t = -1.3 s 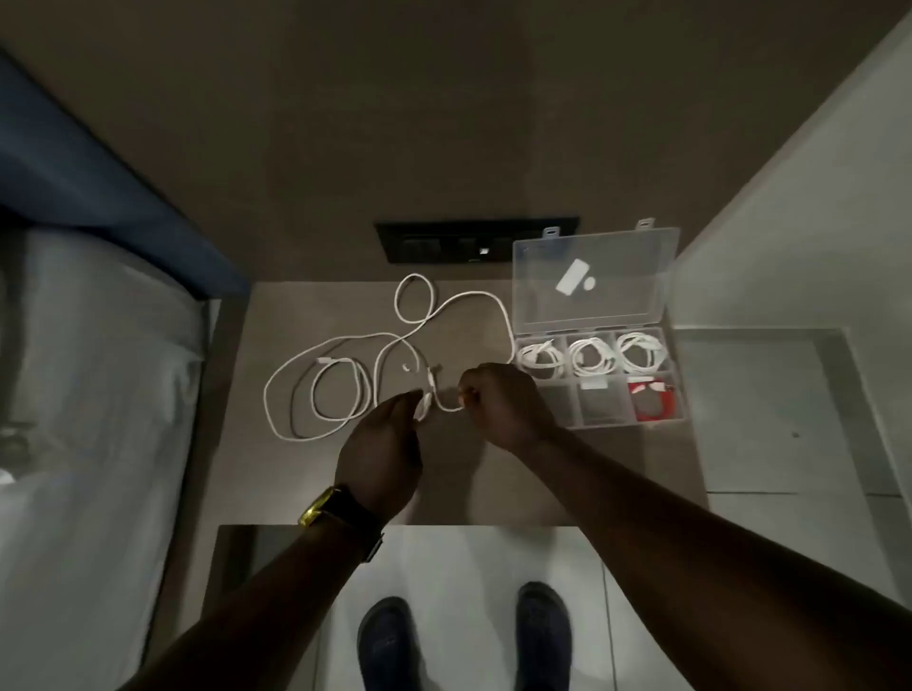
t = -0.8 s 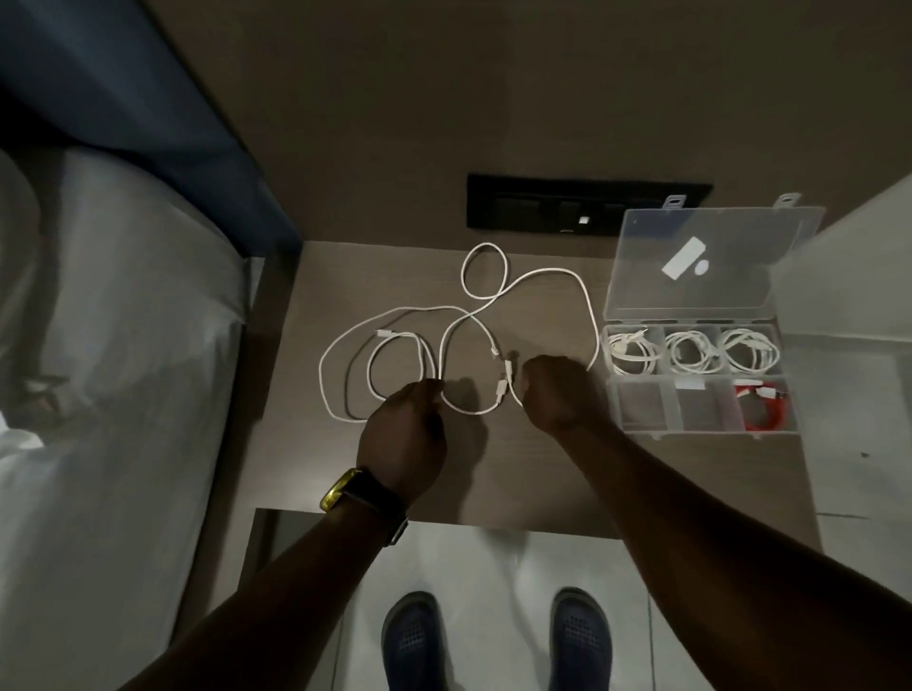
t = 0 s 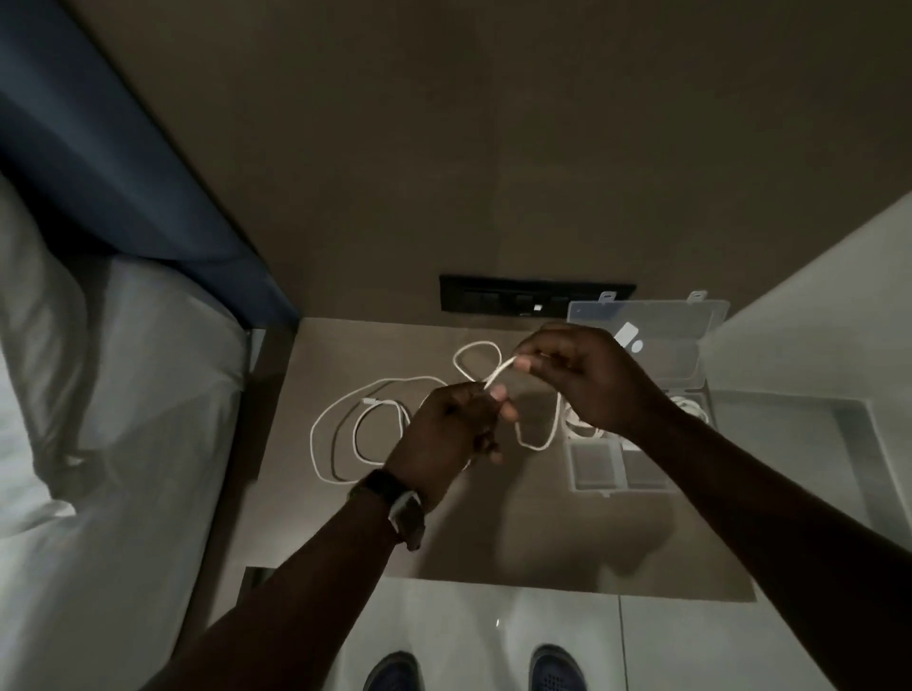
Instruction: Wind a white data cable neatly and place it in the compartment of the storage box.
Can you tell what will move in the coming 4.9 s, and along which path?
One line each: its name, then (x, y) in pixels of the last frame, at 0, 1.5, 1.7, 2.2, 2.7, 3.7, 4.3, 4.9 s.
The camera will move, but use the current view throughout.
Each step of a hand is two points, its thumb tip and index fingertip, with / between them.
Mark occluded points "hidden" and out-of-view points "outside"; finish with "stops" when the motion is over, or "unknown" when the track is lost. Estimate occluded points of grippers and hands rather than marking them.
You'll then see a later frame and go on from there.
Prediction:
white data cable: (506, 373) (519, 390) (539, 401) (474, 424) (486, 385) (490, 401) (551, 474) (588, 548)
left hand: (499, 387)/(513, 417) (494, 374)/(513, 411) (505, 383)/(534, 411) (468, 345)/(495, 325) (502, 370)/(523, 374) (492, 362)/(523, 352) (556, 464)/(578, 490) (602, 516)/(615, 553)
right hand: (522, 358)/(516, 365) (504, 387)/(510, 394) (517, 367)/(510, 361) (490, 450)/(488, 463) (523, 380)/(502, 380) (526, 448)/(515, 451) (563, 468)/(570, 462) (615, 501)/(591, 505)

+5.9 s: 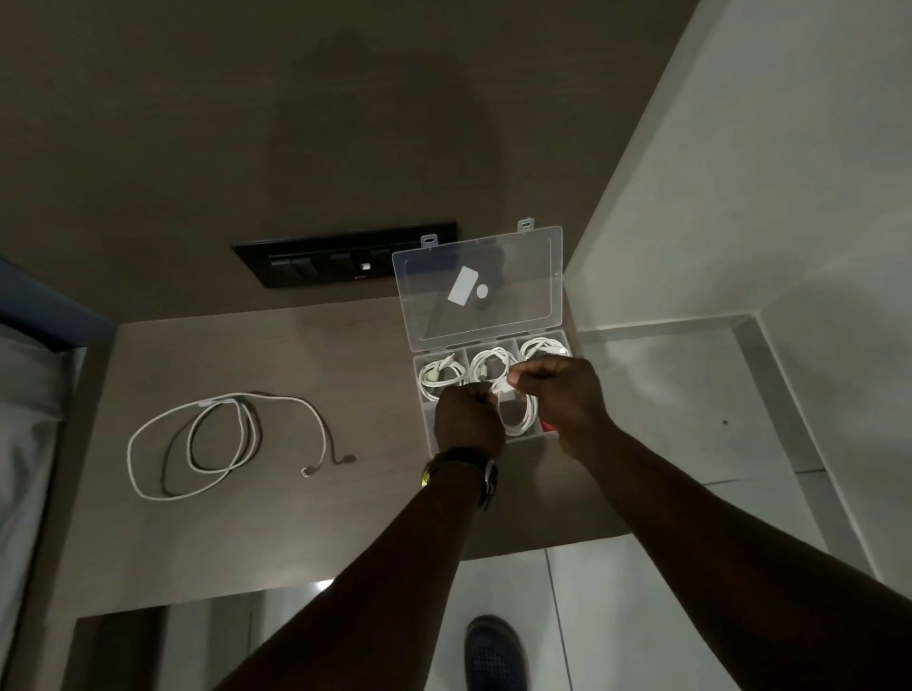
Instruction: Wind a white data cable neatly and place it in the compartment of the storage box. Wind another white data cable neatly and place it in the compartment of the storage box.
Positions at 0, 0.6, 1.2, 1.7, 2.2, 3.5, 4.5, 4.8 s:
white data cable: (514, 405) (507, 418) (512, 425) (511, 427) hidden (463, 432) stops
white data cable: (221, 439) (221, 439) (221, 439) (221, 439) (221, 439) (302, 409) (357, 437) (325, 404)
left hand: (490, 393)/(492, 390) (479, 412)/(490, 396) (517, 452)/(502, 415) (513, 448)/(497, 410) (401, 419)/(403, 390) (203, 398)/(204, 368) (270, 400)/(304, 419) (191, 366)/(223, 339)
right hand: (510, 379)/(511, 372) (516, 402)/(507, 400) (522, 427)/(523, 432) (524, 419)/(520, 416) (456, 399)/(446, 379) (290, 413)/(281, 424) (283, 389)/(275, 385) (300, 435)/(278, 449)

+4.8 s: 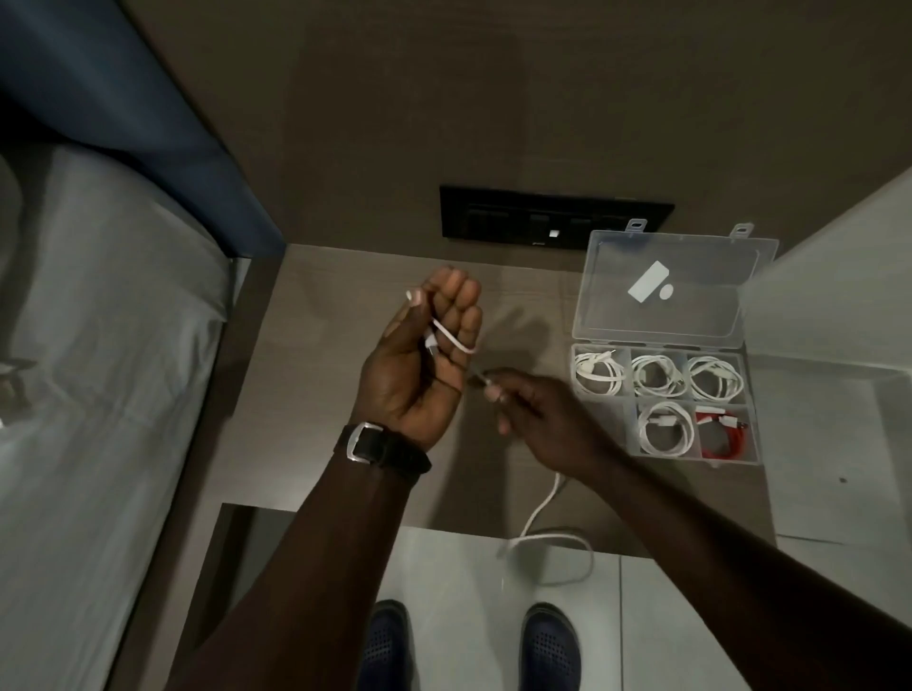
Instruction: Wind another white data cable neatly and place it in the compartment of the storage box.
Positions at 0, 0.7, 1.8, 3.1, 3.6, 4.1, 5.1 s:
white data cable: (473, 363) (497, 367) (497, 372) (503, 358) (496, 364) (558, 388) (628, 425)
left hand: (430, 298)/(461, 279) (501, 356)/(524, 368) (472, 315)/(491, 303) (466, 319)/(491, 338) (463, 342)/(494, 363) (527, 372)/(556, 396) (603, 423)/(609, 424)
right hand: (491, 389)/(473, 398) (523, 331)/(515, 332) (524, 378)/(498, 365) (533, 379)/(522, 378) (525, 394)/(514, 367) (568, 396)/(568, 386) (641, 419)/(644, 411)

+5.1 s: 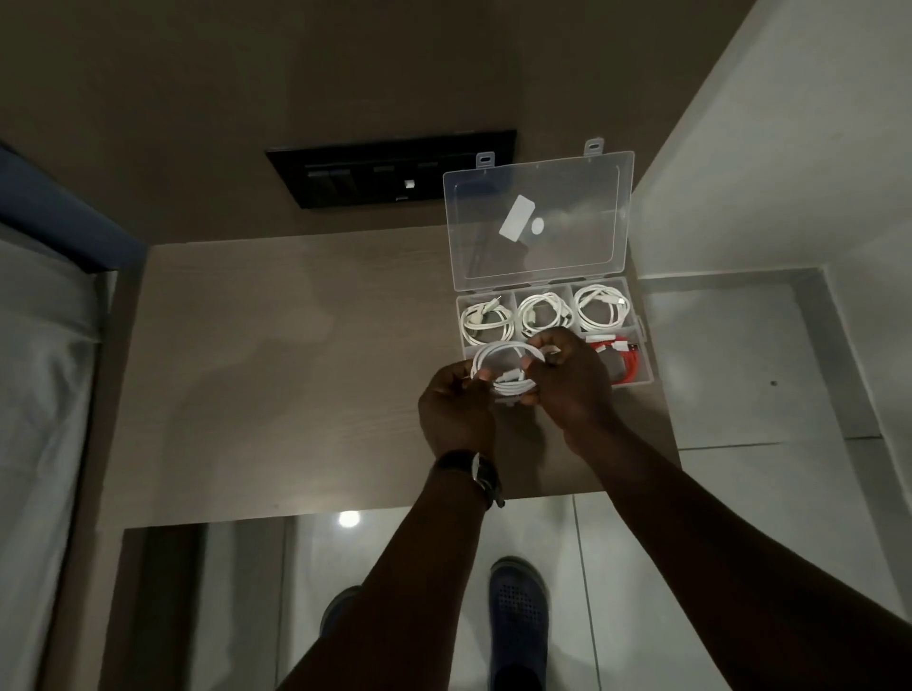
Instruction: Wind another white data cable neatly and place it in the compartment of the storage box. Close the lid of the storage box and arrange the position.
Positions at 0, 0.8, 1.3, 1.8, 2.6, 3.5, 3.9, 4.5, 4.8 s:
white data cable: (507, 368) (491, 365) (488, 372) (486, 374) (483, 376) (492, 365) stops
left hand: (487, 371)/(491, 371) (483, 383)/(477, 356) (473, 394)/(472, 366) (467, 399)/(467, 367) (472, 399)/(457, 385) (457, 204)/(474, 204) (440, 190)/(446, 205) (435, 334)/(441, 324) (444, 373)/(453, 356)
right hand: (524, 360)/(525, 350) (515, 379)/(510, 341) (516, 384)/(504, 356) (505, 383)/(502, 361) (509, 399)/(507, 372) (675, 198)/(666, 197) (672, 182)/(652, 199) (657, 316)/(650, 313) (641, 358)/(640, 347)

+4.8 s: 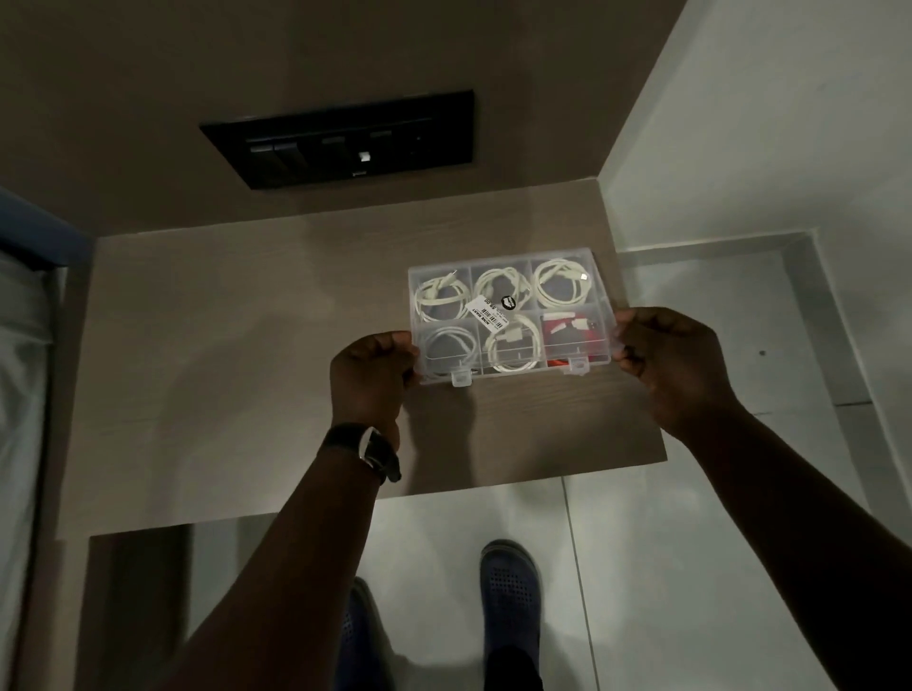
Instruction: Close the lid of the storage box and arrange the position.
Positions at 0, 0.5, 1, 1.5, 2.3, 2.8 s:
clear plastic storage box with hinged lid: (509, 315) (508, 322) (508, 322) (508, 323) (504, 315) (498, 285)
left hand: (410, 358)/(417, 339) (416, 368)/(416, 349) (459, 396)/(437, 361) (460, 390)/(439, 356) (460, 381)/(447, 341) (429, 342)/(415, 316)
right hand: (617, 333)/(614, 321) (611, 353)/(608, 337) (572, 388)/(593, 340) (574, 378)/(595, 337) (569, 369)/(589, 328) (584, 309)/(587, 293)

